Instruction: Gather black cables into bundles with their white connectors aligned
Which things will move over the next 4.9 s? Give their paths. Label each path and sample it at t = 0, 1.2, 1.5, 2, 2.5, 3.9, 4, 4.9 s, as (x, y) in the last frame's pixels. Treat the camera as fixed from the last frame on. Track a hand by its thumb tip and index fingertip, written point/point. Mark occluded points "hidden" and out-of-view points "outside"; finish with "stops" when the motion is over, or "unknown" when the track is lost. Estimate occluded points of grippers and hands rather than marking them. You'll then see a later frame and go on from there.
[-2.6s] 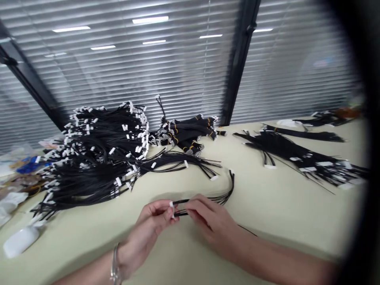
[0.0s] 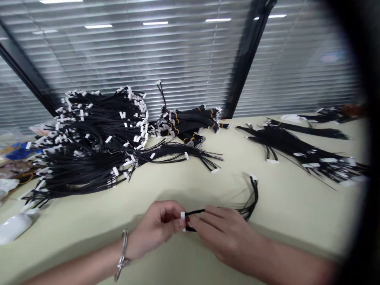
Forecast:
black cable bundle with white connectors: (232, 214) (220, 214) (220, 212) (220, 213) (221, 213) (226, 217) (226, 216) (207, 196)
left hand: (191, 221)/(185, 224) (186, 221)/(181, 216) (186, 222)/(181, 216) (186, 223)/(181, 216) (187, 224)/(181, 217) (190, 234)/(184, 227) (188, 231)/(182, 224) (177, 208)/(178, 199)
right hand: (209, 226)/(194, 228) (205, 220)/(199, 222) (205, 221)/(198, 218) (208, 226)/(199, 220) (208, 229)/(199, 223) (201, 239)/(189, 233) (199, 234)/(189, 230) (213, 173)/(213, 169)

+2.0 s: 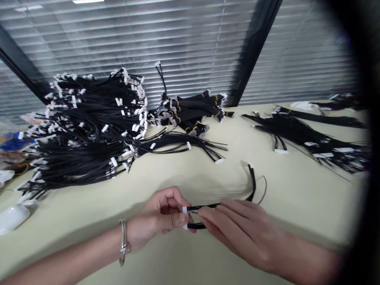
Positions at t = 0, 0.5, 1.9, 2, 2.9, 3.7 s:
black cable bundle with white connectors: (229, 207) (230, 207) (235, 212) (235, 211) (212, 188) (220, 191)
left hand: (191, 217)/(185, 209) (191, 218)/(185, 210) (195, 228)/(187, 220) (193, 226)/(185, 217) (180, 202)/(181, 192) (169, 191)/(169, 186)
right hand: (216, 222)/(205, 215) (216, 225)/(205, 218) (207, 235)/(193, 227) (204, 229)/(193, 224) (218, 164)/(217, 159) (245, 140)/(241, 138)

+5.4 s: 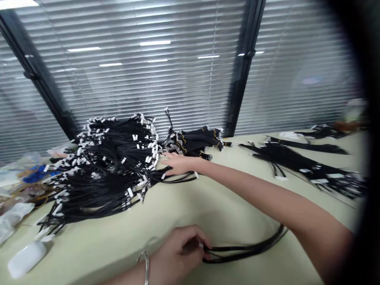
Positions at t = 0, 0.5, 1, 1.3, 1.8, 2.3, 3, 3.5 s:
black cable bundle with white connectors: hidden hidden hidden hidden (179, 183) (183, 120) outside outside
left hand: (203, 253)/(211, 251) (203, 253)/(210, 249) (205, 253)/(210, 250) (207, 252)/(212, 250) (205, 254)/(213, 250) (201, 255)/(213, 250) (207, 247)/(208, 248) (209, 245)/(210, 248)
right hand: (165, 175)/(160, 165) (173, 181)/(166, 162) (177, 176)/(173, 176) (196, 160)/(194, 161) (192, 188)/(189, 186) (195, 128)/(193, 126) (192, 178)/(184, 170) (204, 172)/(206, 171)

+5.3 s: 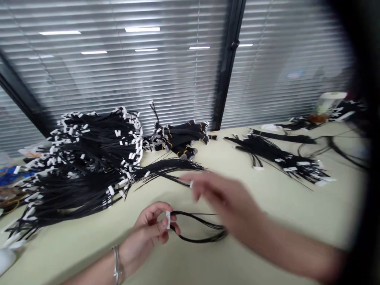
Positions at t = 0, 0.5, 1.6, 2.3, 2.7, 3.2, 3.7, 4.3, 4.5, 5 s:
black cable bundle with white connectors: (208, 230) (206, 254) (210, 256) (218, 245) (221, 243) (227, 241) (235, 233) (226, 221) (223, 214) (224, 217)
single thin black wire: (208, 214) (240, 224) (240, 223) (242, 225) (245, 226) (244, 226) (238, 223) (232, 217) (230, 209) (231, 212)
single thin black wire: hidden (243, 227) (242, 229) (245, 236) (247, 237) (245, 235) (240, 230) (237, 220) stops
left hand: (171, 220)/(171, 212) (171, 218)/(170, 211) (173, 221)/(174, 213) (174, 222)/(175, 213) (174, 223)/(175, 215) (177, 225)/(178, 217) (182, 233)/(182, 227) (177, 224)/(177, 216) (177, 225)/(177, 217) (177, 225)/(176, 219)
right hand: (205, 185)/(193, 191) (195, 228)/(187, 233) (187, 229)/(184, 222) (191, 228)/(187, 225) (193, 229)/(188, 227) (191, 230)/(187, 228) (192, 240)/(184, 231) (191, 230)/(184, 230) (191, 226)/(188, 230) (186, 225)/(183, 228)

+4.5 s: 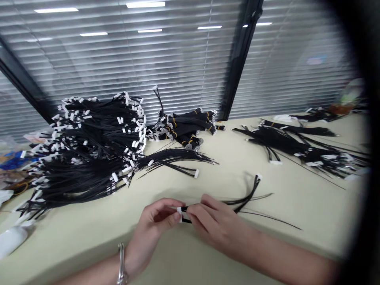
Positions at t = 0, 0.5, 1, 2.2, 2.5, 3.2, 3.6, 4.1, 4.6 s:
black cable bundle with white connectors: (232, 206) (233, 208) (209, 200) (215, 201) (213, 199) (210, 189) (211, 189) (213, 190) (217, 192)
single thin black wire: (240, 201) (241, 204) hidden (229, 189) (221, 183) (224, 180) (223, 180) (228, 185) (231, 187)
single thin black wire: (249, 212) (247, 212) hidden hidden (291, 229) (247, 243) (247, 243) hidden hidden
left hand: (182, 214)/(182, 206) (182, 214)/(181, 208) (172, 202)/(173, 197) (177, 206)/(177, 202) (182, 213)/(180, 206) (183, 217)/(178, 212) stops
right hand: (197, 216)/(193, 219) (192, 214)/(188, 218) (215, 169)/(208, 173) unknown

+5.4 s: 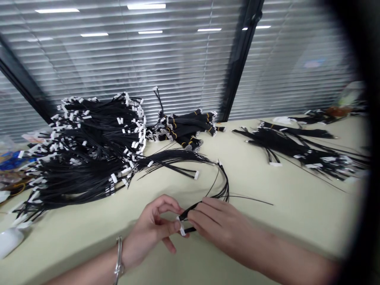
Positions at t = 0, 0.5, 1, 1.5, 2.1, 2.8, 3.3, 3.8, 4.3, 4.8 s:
black cable bundle with white connectors: (218, 196) (220, 196) (221, 200) (226, 200) (220, 197) (230, 201) (222, 212) (214, 217) (223, 212) (220, 212)
single thin black wire: (233, 196) (234, 193) (236, 198) (234, 198) (233, 198) (244, 206) stops
single thin black wire: hidden hidden hidden (250, 216) hidden hidden (251, 240) (277, 256) (252, 243) (248, 240)
single thin black wire: hidden hidden hidden hidden hidden hidden hidden hidden (209, 161) (210, 150)
left hand: (184, 222)/(179, 210) (184, 223)/(180, 212) (186, 228)/(181, 217) (184, 224)/(181, 211) (181, 214)/(178, 202) (189, 227)/(186, 215) (188, 223)/(187, 218) (188, 225)/(189, 216) (189, 223)/(189, 217) (185, 221)/(184, 213)
right hand: (206, 224)/(196, 227) (204, 224)/(194, 228) (196, 232)/(190, 230) (194, 220)/(189, 226) (196, 213)/(190, 216) (205, 248)/(190, 247) unknown

